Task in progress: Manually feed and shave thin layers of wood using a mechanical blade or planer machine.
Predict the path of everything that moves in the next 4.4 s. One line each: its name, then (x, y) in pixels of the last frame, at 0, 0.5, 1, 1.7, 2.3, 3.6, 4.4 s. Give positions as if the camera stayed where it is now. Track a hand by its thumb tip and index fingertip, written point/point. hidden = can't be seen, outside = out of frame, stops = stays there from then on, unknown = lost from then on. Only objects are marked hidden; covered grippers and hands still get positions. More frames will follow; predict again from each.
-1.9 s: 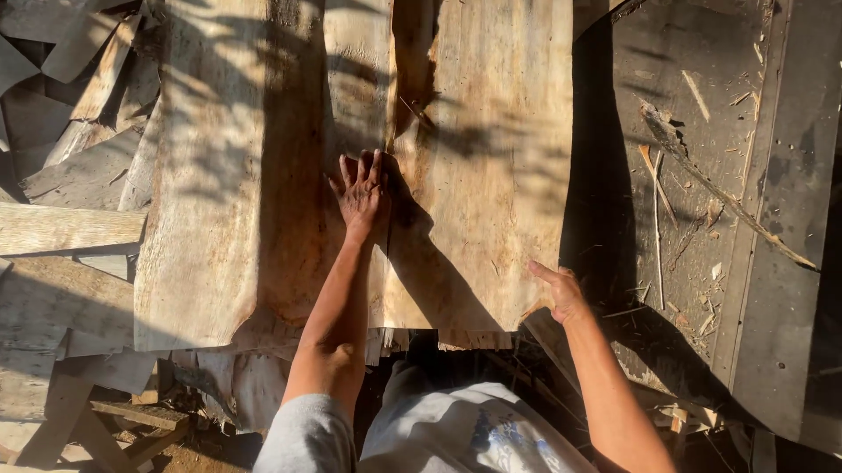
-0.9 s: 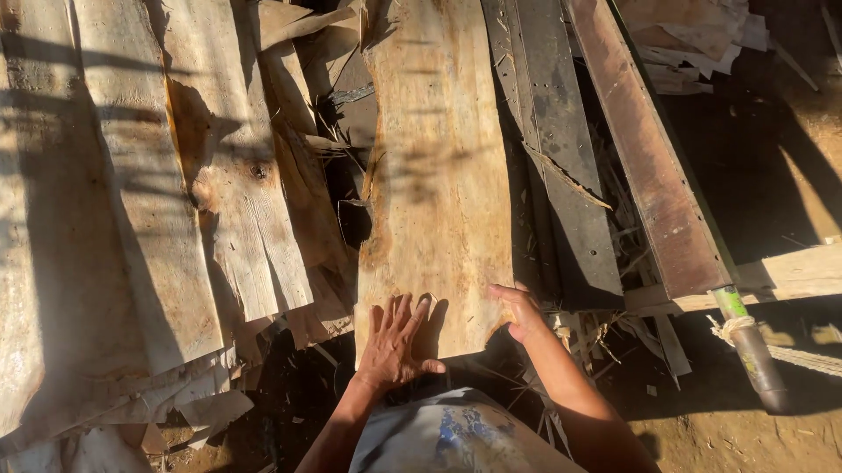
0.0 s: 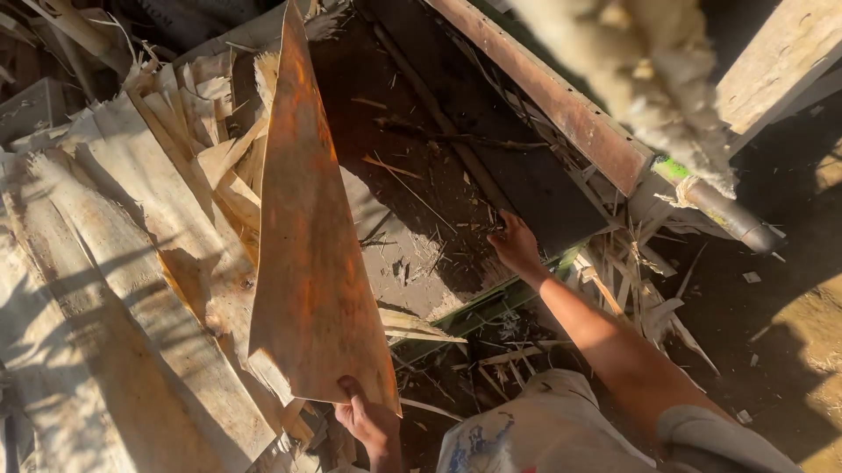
long pale wood veneer sheet: (309, 243) (335, 217) (363, 187) (438, 146) (441, 156) (469, 142) (481, 165)
green cutter lever with rusty blade: (553, 92) (553, 92) (553, 92) (553, 92) (553, 92) (553, 92) (571, 33)
crooked strip of bark: (463, 138) (463, 138) (493, 148) hidden hidden hidden hidden
right hand: (489, 236)/(502, 208) (456, 168)/(465, 140) (537, 226)/(543, 225) (610, 260)/(603, 262) (568, 236)/(573, 249) (614, 298)/(596, 279) (795, 206)/(752, 196)

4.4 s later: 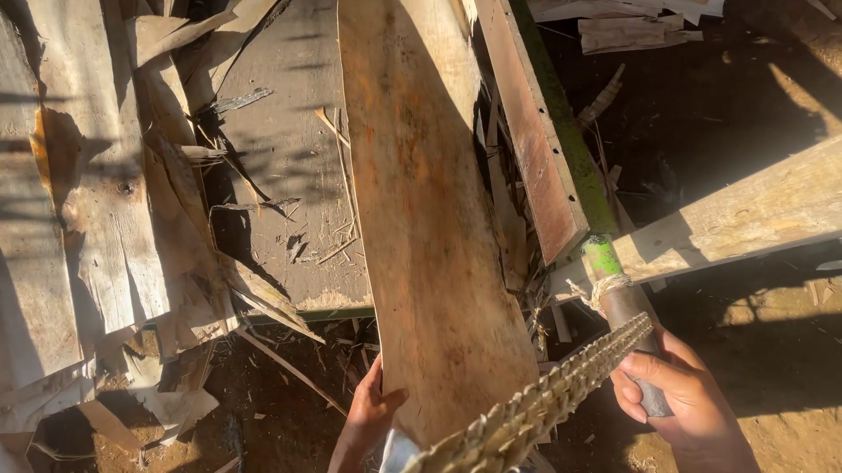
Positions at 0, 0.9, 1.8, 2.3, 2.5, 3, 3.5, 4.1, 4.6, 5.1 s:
long pale wood veneer sheet: (424, 197) (431, 148) (431, 147) (441, 141) (435, 141) (434, 129) (406, 173) (386, 178) (418, 193) (427, 184)
green cutter lever with rusty blade: (546, 118) (524, 131) (507, 145) (518, 151) (502, 154) (516, 131) (518, 143) (524, 161) stops
left hand: (407, 394)/(397, 344) (407, 280)/(397, 244) (415, 265)/(407, 238) (416, 247)/(407, 216) (411, 247)/(402, 218) (413, 259)/(396, 235) (381, 335)/(373, 309) (358, 385)/(350, 358) (418, 355)/(410, 320) (366, 339)/(388, 318)
right hand: (628, 357)/(609, 331) (595, 352)/(586, 321) (536, 348)/(548, 330) (540, 357)/(554, 333) (526, 365)/(534, 342) (546, 365)/(558, 348) (550, 362)/(567, 349) (449, 409)/(458, 375) (450, 353)/(448, 323) (395, 359)/(402, 321)

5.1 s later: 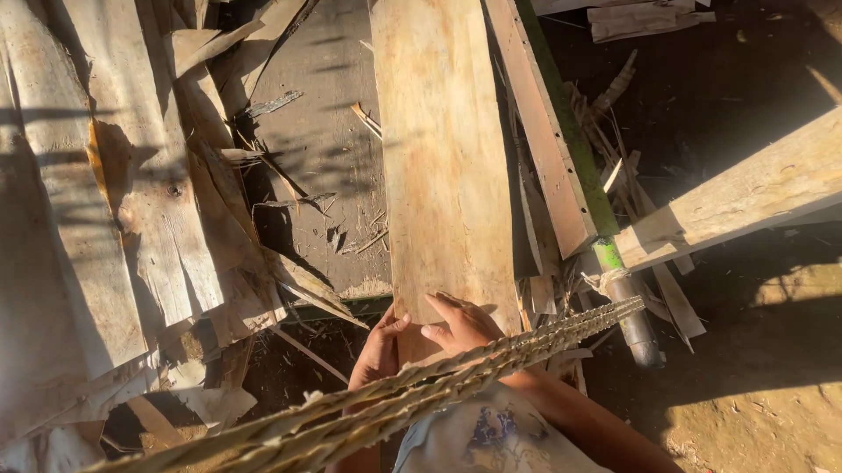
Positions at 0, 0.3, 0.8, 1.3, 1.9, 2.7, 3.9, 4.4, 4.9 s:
long pale wood veneer sheet: (445, 158) (434, 159) (439, 171) (433, 140) (440, 144) (444, 141) (391, 224) (379, 248) (385, 242)
green cutter lever with rusty blade: (553, 118) (553, 118) (526, 116) (519, 97) (518, 103) (527, 117) (519, 156) stops
thin narrow veneer strip: hidden hidden hidden hidden hidden hidden (459, 146) (455, 172) (451, 192)
left hand: (398, 310)/(415, 292) (415, 331)/(409, 301) (429, 351)/(422, 327) (432, 303)/(420, 276) (434, 296)/(414, 263) (419, 264)/(408, 242) (327, 405)/(324, 386) (298, 438)/(302, 412) (306, 429)/(310, 399)
right hand: (426, 328)/(430, 293) (553, 344)/(537, 327) (594, 319)/(590, 292) (595, 300)/(595, 280) (583, 305)/(585, 300) (571, 320)/(577, 305) (469, 292)/(472, 278) (443, 270)/(451, 267) (445, 282)/(449, 287)

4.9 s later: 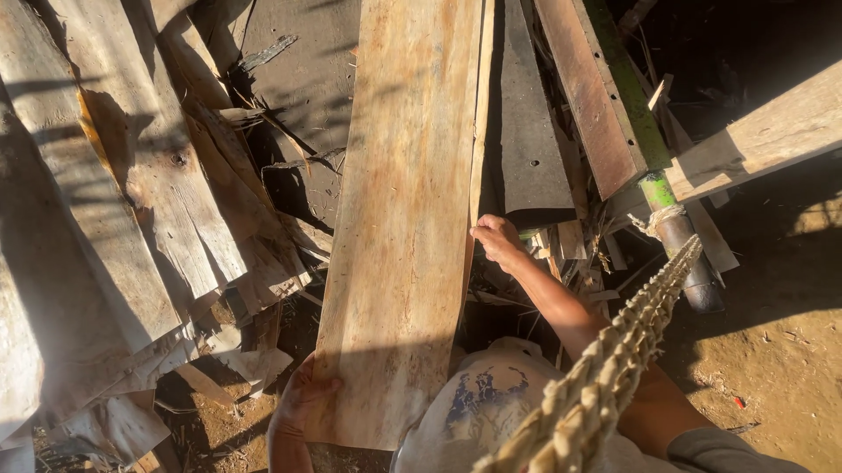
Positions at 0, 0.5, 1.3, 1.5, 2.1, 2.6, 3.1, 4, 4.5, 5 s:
long pale wood veneer sheet: (405, 191) (397, 174) (391, 147) (394, 152) (353, 323) (292, 279) (109, 279) (244, 186) (295, 135) (302, 108)
green cutter lever with rusty blade: (601, 79) (601, 79) (601, 79) (601, 79) (601, 79) (601, 79) (601, 79) (601, 79) (623, 18) (618, 21)
thin narrow veneer strip: (482, 131) (498, 154) (602, 276) (624, 303) hidden hidden hidden hidden hidden hidden
left hand: (339, 384)/(340, 355) (319, 356)/(328, 326) (409, 323)/(412, 320) (437, 313)/(439, 306) outside/(335, 462) outside/(206, 459) unknown
right hand: (472, 231)/(476, 237) (513, 292)/(520, 296) unknown

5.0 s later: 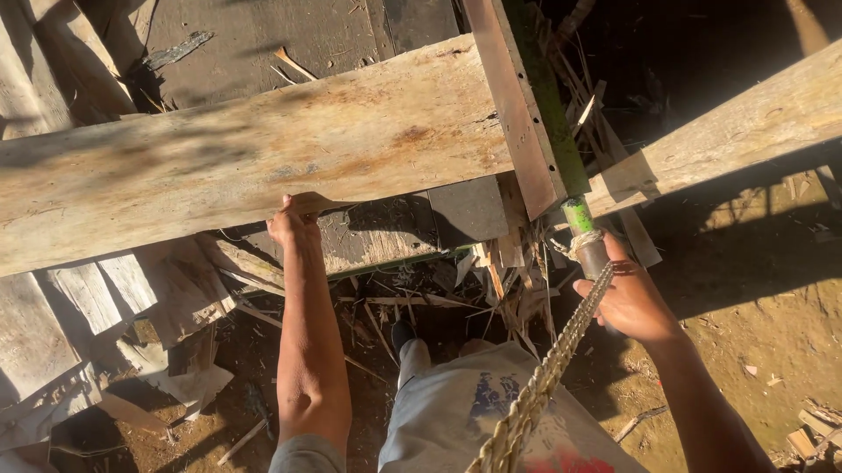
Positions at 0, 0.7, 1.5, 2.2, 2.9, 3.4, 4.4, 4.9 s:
long pale wood veneer sheet: (224, 164) (236, 157) (243, 168) (243, 168) (192, 189) (203, 257) (361, 155) (419, 133)
green cutter lever with rusty blade: (522, 92) (510, 105) (510, 97) (479, 79) (478, 88) (510, 80) stops
left hand: (284, 204)/(275, 217) (289, 201)/(286, 206) (422, 227)/(406, 217) (582, 296)/(567, 296) (301, 202)/(296, 225) (292, 296)/(267, 297) (309, 201)/(304, 177) (385, 296)/(374, 261)
right hand: (577, 286)/(587, 234) (561, 278)/(569, 241) (562, 280)/(569, 243) (524, 289)/(524, 293) (538, 289)/(542, 282) (531, 285)/(527, 264) (502, 333)/(491, 336) (510, 350)/(503, 361)

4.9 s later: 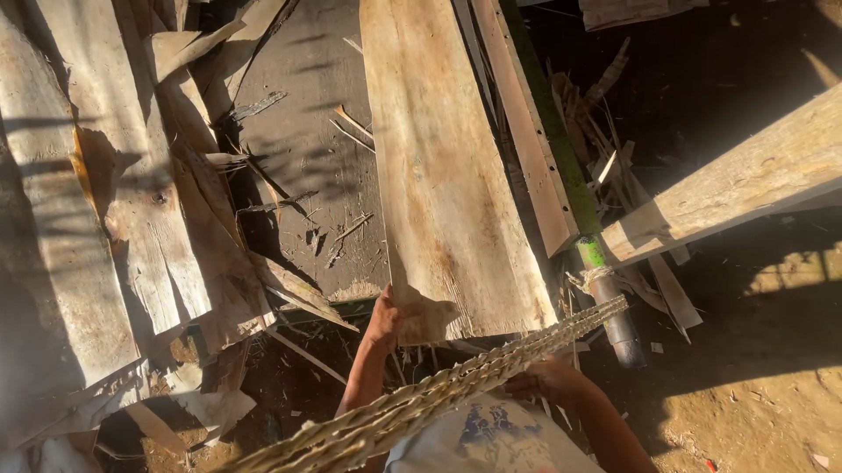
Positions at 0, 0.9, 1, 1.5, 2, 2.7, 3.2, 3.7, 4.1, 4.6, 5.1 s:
long pale wood veneer sheet: (445, 158) (439, 120) (438, 124) (458, 134) (471, 125) (423, 155) (341, 223) outside outside stops
green cutter lever with rusty blade: (533, 118) (518, 114) (515, 119) (526, 140) (532, 148) (496, 110) (496, 110) hidden hidden hidden hidden
left hand: (406, 306)/(399, 275) (424, 234)/(396, 215) (422, 232)/(397, 215) (435, 240)/(414, 216) (436, 237)/(424, 214) (409, 259)/(406, 264) (393, 297)/(380, 273) outside outside (305, 412)/(306, 399) (219, 426)/(216, 418)
right hand: (522, 364)/(515, 376) (577, 304)/(577, 270) (579, 302)/(578, 267) (576, 306)/(580, 286) (566, 311)/(560, 300) (535, 349)/(529, 331) (483, 351)/(476, 335) (350, 373)/(333, 355) outside (330, 395)/(329, 388) (332, 397)/(330, 389)

